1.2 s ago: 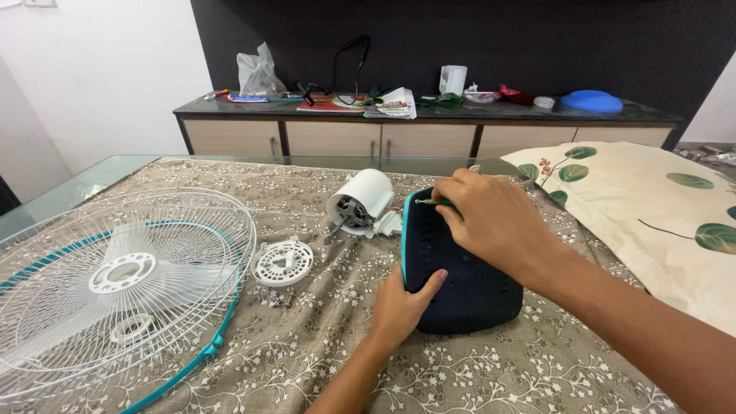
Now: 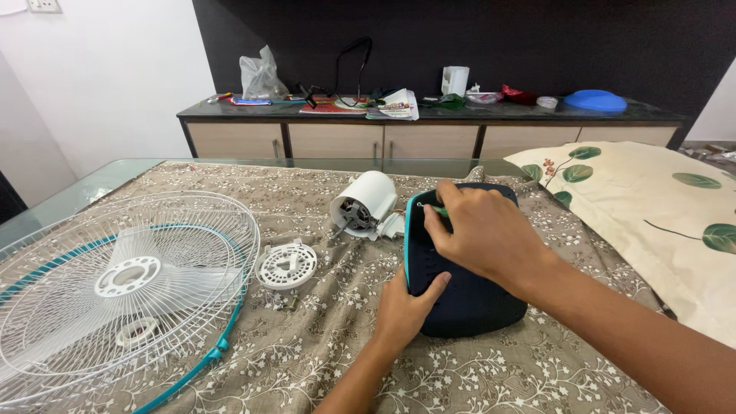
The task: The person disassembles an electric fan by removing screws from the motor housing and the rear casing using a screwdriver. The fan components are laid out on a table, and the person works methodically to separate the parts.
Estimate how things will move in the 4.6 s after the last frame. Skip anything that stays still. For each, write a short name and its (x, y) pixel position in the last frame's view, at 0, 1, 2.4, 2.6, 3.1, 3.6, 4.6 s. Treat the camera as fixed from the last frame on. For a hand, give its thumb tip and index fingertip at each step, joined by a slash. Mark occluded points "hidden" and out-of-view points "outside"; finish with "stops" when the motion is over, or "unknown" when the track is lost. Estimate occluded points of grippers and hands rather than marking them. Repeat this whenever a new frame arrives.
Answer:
green-handled screwdriver: (440, 212) (440, 204) (440, 211) (439, 209) (437, 195) (432, 205) (639, 268)
right hand: (430, 212)/(449, 209) (436, 201)/(460, 207) (449, 219)/(447, 212) (455, 218)/(444, 208) (419, 209)/(435, 197) (421, 208)/(424, 196) (608, 265)/(611, 256)

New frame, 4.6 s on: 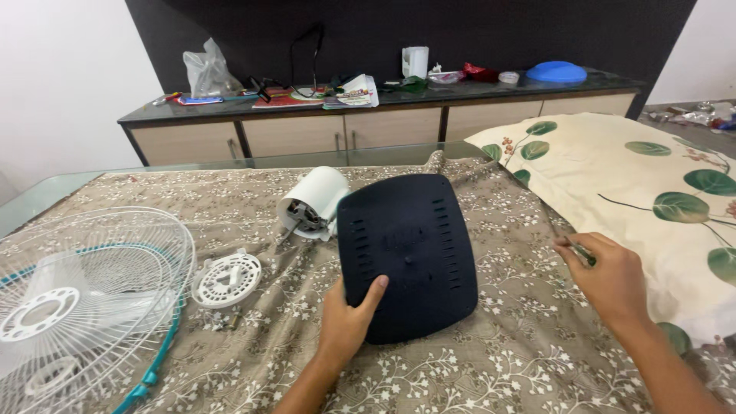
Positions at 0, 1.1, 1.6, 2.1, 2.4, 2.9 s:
green-handled screwdriver: (580, 251) (569, 259) (487, 256) (494, 266) (496, 261) (498, 256)
left hand: (382, 279)/(374, 275) (372, 269)/(352, 254) (359, 268)/(326, 233) stops
right hand: (551, 250)/(554, 240) (546, 252)/(547, 249) (479, 251)/(475, 250) (479, 255)/(472, 253) (478, 256)/(472, 251) (479, 250)/(477, 242)

